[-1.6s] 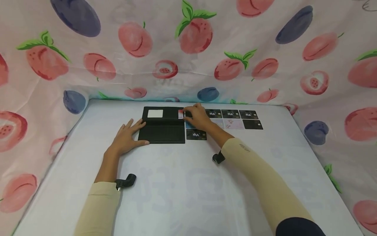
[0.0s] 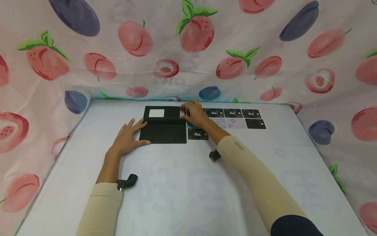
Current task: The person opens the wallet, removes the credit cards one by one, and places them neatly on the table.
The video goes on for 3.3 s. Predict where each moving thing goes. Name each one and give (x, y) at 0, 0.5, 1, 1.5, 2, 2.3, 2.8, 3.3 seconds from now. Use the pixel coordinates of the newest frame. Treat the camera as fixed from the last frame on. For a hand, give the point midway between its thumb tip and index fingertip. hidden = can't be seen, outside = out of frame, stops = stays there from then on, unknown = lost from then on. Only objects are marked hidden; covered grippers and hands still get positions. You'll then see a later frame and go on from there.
white card with a red spot: (183, 113) (183, 114) (184, 113) (187, 114) (193, 115) (201, 117) (210, 126) (218, 134)
right hand: (181, 112) (182, 113) (184, 112) (191, 113) (200, 115) (208, 118) (217, 127) (225, 134)

